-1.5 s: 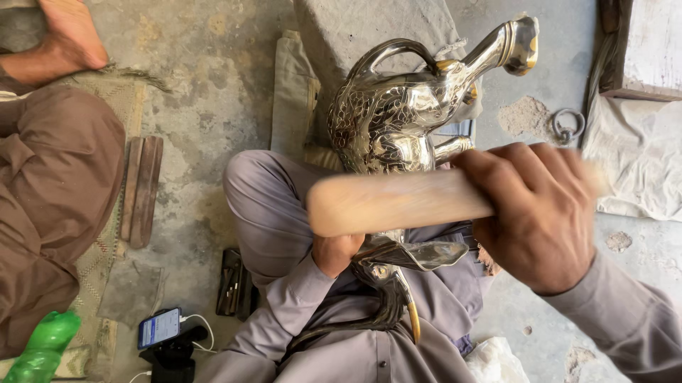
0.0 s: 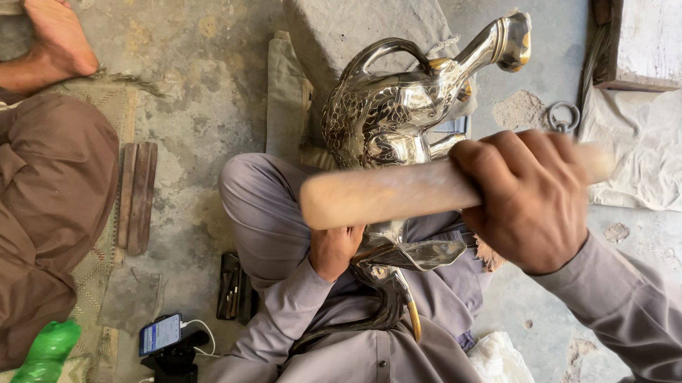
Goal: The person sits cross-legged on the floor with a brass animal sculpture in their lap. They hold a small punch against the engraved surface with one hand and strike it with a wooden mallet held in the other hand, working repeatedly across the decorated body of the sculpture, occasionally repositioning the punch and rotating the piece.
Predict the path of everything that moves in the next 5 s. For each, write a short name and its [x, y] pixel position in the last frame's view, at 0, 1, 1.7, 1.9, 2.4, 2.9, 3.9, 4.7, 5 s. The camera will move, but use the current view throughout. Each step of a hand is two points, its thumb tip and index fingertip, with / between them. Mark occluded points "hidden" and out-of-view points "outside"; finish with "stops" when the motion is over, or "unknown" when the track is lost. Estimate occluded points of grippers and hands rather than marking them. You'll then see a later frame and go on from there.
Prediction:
wooden mallet stick: [453, 184] [426, 150] [512, 152] [526, 151] [521, 150] [498, 141] [496, 146] [528, 130] [528, 163]
small metal punch: hidden [351, 188] [362, 156] [366, 164] [366, 169] [369, 165] [374, 167] stops
left hand: [368, 211]/[362, 198] [369, 201]/[357, 193] [375, 176]/[367, 153] [377, 181]/[368, 162] [376, 182]/[370, 160] [377, 183]/[371, 162] [379, 182]/[376, 158] [380, 183]/[378, 158] [381, 185]/[381, 166]
right hand: [447, 171]/[455, 147] [447, 155]/[430, 128] [519, 148]/[515, 144] [521, 137]/[512, 132] [500, 127]/[506, 119] [510, 152]/[509, 114] [512, 166]/[512, 124] [511, 157]/[523, 119] [502, 167]/[524, 135]

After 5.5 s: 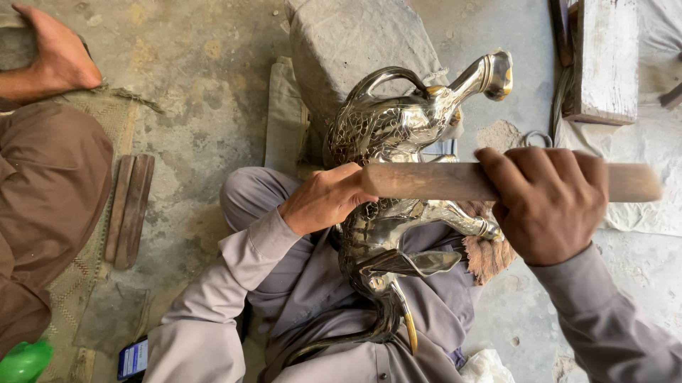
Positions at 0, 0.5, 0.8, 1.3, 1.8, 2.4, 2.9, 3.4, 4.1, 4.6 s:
wooden mallet stick: [509, 182] [498, 177] [505, 196] [464, 174] [433, 178] [422, 165] [428, 168] [432, 175] [427, 183] [451, 187]
small metal punch: [376, 184] [377, 184] [367, 181] [366, 171] hidden hidden hidden hidden hidden hidden
left hand: [375, 199]/[379, 181] [376, 198]/[377, 175] [376, 196]/[372, 182] [373, 190]/[370, 165] [370, 195]/[366, 178] [371, 194]/[368, 177] [370, 192]/[364, 177] [366, 193]/[360, 180] [361, 191]/[361, 179] [364, 191]/[363, 173]
right hand: [496, 167]/[485, 156] [504, 183]/[494, 150] [506, 197]/[500, 179] [458, 214]/[486, 181] [460, 176]/[463, 163] [460, 178]/[458, 149] [455, 166]/[458, 152] [457, 177]/[460, 159] [467, 203]/[468, 175] [480, 194]/[483, 177]

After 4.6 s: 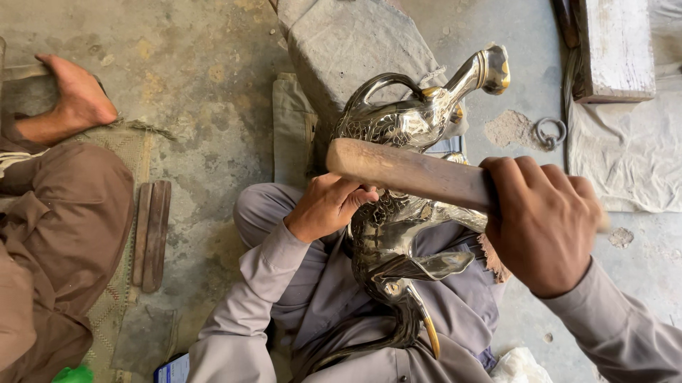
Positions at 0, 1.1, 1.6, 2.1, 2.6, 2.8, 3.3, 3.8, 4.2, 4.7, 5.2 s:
wooden mallet stick: [460, 185] [485, 131] [490, 145] [485, 144] [489, 129] [489, 131] [506, 121] [522, 175] [522, 183] [499, 176] [515, 156]
small metal punch: hidden [367, 172] [366, 174] [365, 175] [364, 175] [366, 175] [370, 175] [370, 181] [375, 179] [380, 176] [371, 172]
left hand: [374, 197]/[371, 180] [377, 189]/[369, 170] [376, 189]/[369, 169] [374, 191]/[369, 170] [374, 189]/[368, 169] [374, 190]/[370, 170] [376, 190]/[371, 169] [381, 192]/[374, 174] [381, 194]/[377, 175] [381, 192]/[379, 166] [380, 187]/[372, 167]
right hand: [492, 190]/[493, 172] [513, 154]/[508, 104] [514, 158]/[486, 116] [517, 158]/[497, 117] [492, 169]/[505, 114] [501, 168]/[506, 116] [501, 174]/[516, 119] [523, 158]/[505, 143] [530, 177]/[516, 160] [524, 179]/[516, 156] [521, 148]/[507, 132]

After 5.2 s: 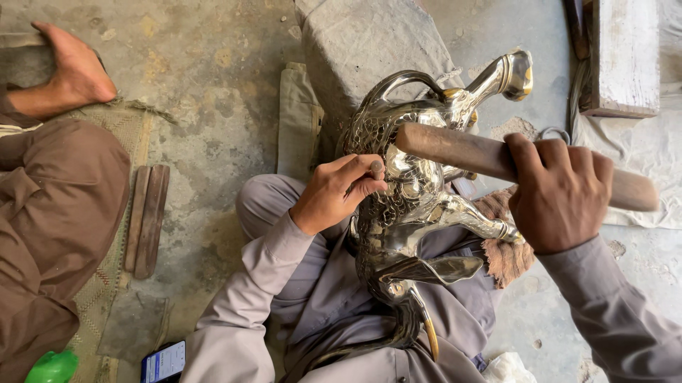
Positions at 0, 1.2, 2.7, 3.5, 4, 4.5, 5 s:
wooden mallet stick: [522, 164] [529, 160] [514, 214] [478, 200] [451, 180] [485, 201] [505, 209]
small metal punch: [377, 170] [379, 174] [360, 181] [389, 255] [376, 214] [352, 257] [309, 206]
engraved brass elephant sculpture: [404, 187] [404, 187] [404, 187] [394, 170] [388, 152] [388, 166] [390, 175]
left hand: [386, 185]/[379, 165] [384, 187]/[378, 167] [364, 186]/[366, 179] [400, 263]/[381, 244] [376, 231]/[362, 208] [358, 260]/[350, 238] [320, 218]/[311, 207]
right hand: [529, 155]/[516, 138] [533, 144]/[521, 128] [531, 214]/[523, 188] [458, 226]/[484, 207] [435, 209]/[468, 192] [467, 229]/[488, 214] [481, 235]/[494, 235]

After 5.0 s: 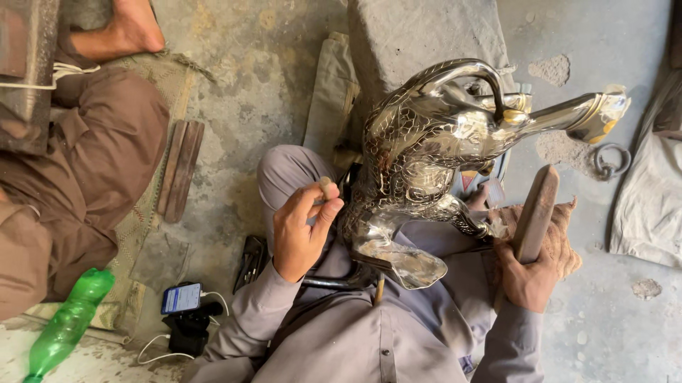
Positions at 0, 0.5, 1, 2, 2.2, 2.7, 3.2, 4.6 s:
wooden mallet stick: [534, 221] [540, 234] [577, 194] [575, 166] [567, 144] [563, 146] [560, 151] [550, 177]
small metal punch: [327, 187] [353, 159] [406, 149] [399, 147] [402, 140] [399, 142] [399, 143] [405, 147]
left hand: [336, 200]/[330, 188] [374, 174]/[363, 162] [409, 164]/[406, 139] [405, 157]/[408, 128] [408, 158]/[408, 132] [402, 157]/[403, 134] [401, 159]/[402, 138] [406, 161]/[409, 138]
right hand: [500, 243]/[515, 244] [506, 244]/[516, 245] [554, 219]/[605, 195] [571, 171]/[570, 131] [542, 162]/[551, 147] [538, 163]/[557, 142] [536, 169]/[550, 148] [546, 194]/[561, 184]

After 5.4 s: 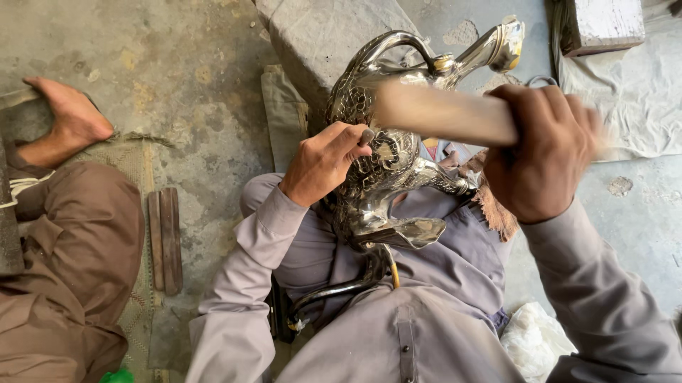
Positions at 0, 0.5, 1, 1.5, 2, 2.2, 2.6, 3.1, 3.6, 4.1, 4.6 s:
wooden mallet stick: [485, 119] [488, 110] [497, 113] [500, 120] [492, 168] [485, 171] [536, 171] [527, 188] [454, 120] [419, 136] [429, 130]
small metal punch: [365, 137] [368, 138] [367, 141] [368, 145] [368, 153] [368, 157] [278, 158] [323, 140] [351, 138] stops
left hand: [370, 148]/[366, 129] [370, 149]/[368, 128] [367, 150]/[368, 131] [368, 152]/[367, 137] [360, 153]/[366, 138] [353, 155]/[367, 146] [302, 161]/[288, 150] [345, 151]/[335, 145] [358, 147]/[353, 132] [360, 148]/[356, 132] [354, 150]/[348, 135]
right hand: [494, 125]/[494, 102] [505, 134]/[501, 102] [494, 139]/[498, 104] [489, 144]/[495, 120] [506, 155]/[499, 139] [507, 158]/[495, 140] [504, 199]/[529, 198] [491, 218]/[506, 206] [457, 156]/[486, 124] [442, 154]/[462, 134] [432, 159]/[460, 124]

